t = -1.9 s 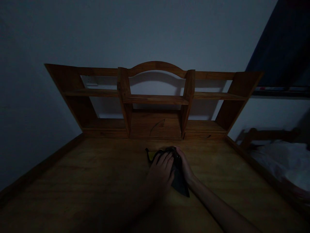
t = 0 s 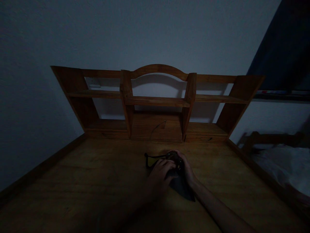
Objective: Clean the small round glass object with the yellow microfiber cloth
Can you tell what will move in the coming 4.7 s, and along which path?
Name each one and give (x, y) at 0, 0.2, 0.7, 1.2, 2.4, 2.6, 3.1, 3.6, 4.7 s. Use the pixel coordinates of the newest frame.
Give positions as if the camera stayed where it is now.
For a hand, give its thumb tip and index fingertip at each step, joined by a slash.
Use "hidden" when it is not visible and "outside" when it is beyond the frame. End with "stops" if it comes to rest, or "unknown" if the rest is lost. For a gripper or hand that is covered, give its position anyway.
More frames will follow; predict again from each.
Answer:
left hand: (175, 176)/(176, 169) (174, 175)/(178, 167) (176, 175)/(175, 163) (174, 177)/(174, 168) (173, 176)/(176, 168) (174, 177)/(178, 167) (175, 176)/(177, 165) (175, 175)/(174, 166) (176, 174)/(175, 163)

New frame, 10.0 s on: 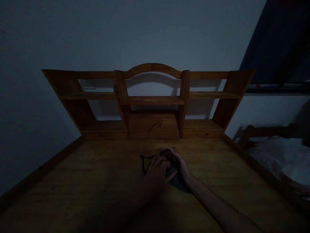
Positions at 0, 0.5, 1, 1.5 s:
left hand: (174, 171)/(169, 168) (172, 168)/(171, 150) (169, 170)/(173, 155) (167, 168)/(169, 152)

